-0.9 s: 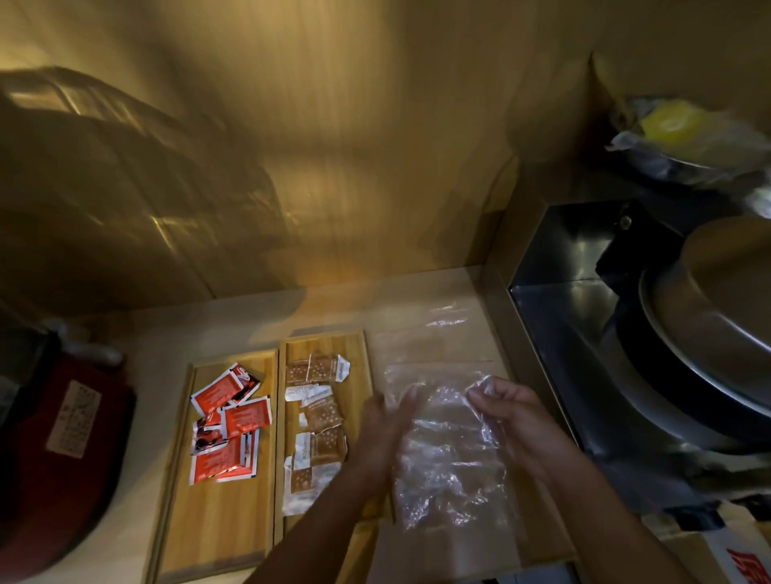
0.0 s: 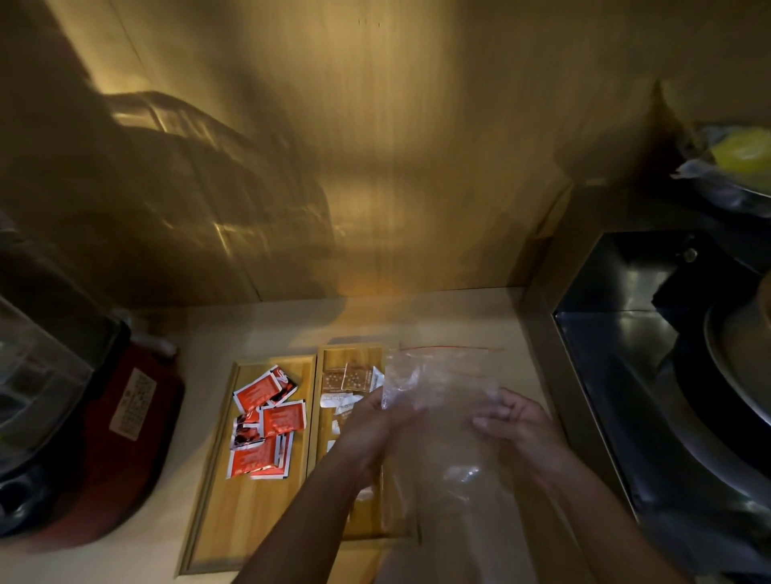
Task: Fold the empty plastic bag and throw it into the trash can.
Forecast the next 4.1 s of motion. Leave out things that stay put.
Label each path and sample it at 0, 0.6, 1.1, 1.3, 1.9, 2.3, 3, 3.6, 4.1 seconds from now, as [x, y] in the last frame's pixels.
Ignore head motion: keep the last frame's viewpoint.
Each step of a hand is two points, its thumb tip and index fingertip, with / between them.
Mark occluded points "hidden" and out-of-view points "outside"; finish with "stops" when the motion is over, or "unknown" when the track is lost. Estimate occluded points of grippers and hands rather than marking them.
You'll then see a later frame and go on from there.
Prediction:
clear plastic bag: [443, 440] [440, 452] [440, 441] [443, 438] [423, 464] [390, 446] [231, 523] outside outside
left hand: [427, 410]/[422, 397] [411, 393]/[418, 402] [413, 415]/[410, 435] [399, 418]/[410, 425] [391, 421]/[398, 426] [355, 439]/[356, 426] [206, 579]/[201, 522] outside outside
right hand: [471, 423]/[468, 408] [469, 412]/[462, 419] [459, 438]/[454, 441] [473, 442]/[460, 430] [476, 443]/[476, 452] [433, 418]/[403, 400] [275, 515]/[267, 480] outside outside

